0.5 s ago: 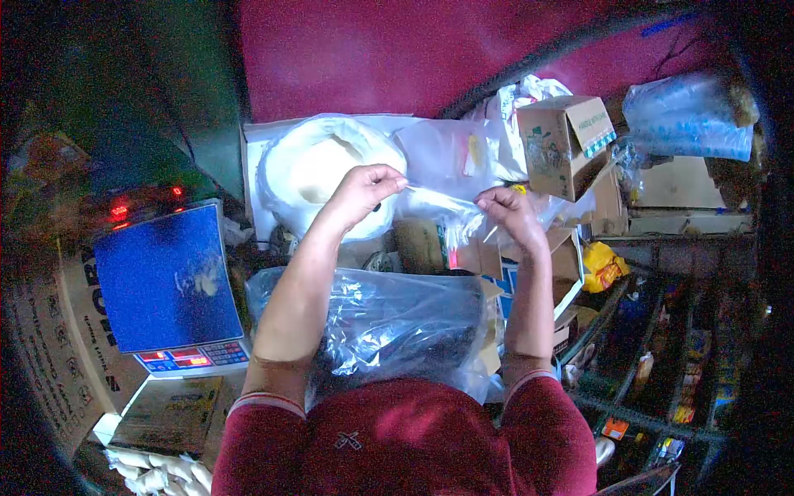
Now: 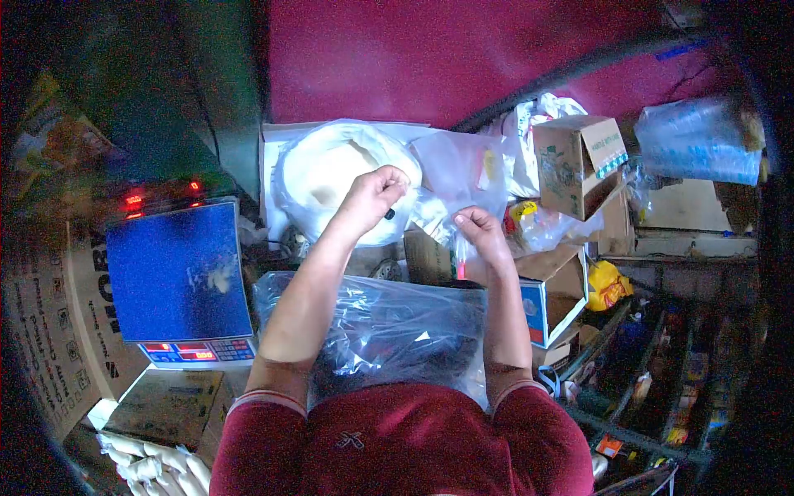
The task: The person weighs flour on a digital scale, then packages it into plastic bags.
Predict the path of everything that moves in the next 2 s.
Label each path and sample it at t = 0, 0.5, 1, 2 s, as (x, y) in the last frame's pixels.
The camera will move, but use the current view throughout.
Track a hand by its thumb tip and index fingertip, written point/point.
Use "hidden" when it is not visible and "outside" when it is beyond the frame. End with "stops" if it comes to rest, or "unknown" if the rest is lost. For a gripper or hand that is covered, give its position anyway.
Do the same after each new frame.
small clear plastic bag: (431, 211) (395, 183) (395, 184) (336, 136)
flour scoop with dark handle end: (387, 210) (387, 210) (387, 210) (363, 199)
left hand: (408, 185)/(404, 188) (401, 170)/(391, 184) (382, 178)/(381, 172) (325, 150)/(326, 132)
right hand: (456, 219)/(454, 216) (394, 184)/(397, 188) (392, 192)/(397, 180) (368, 202)/(375, 190)

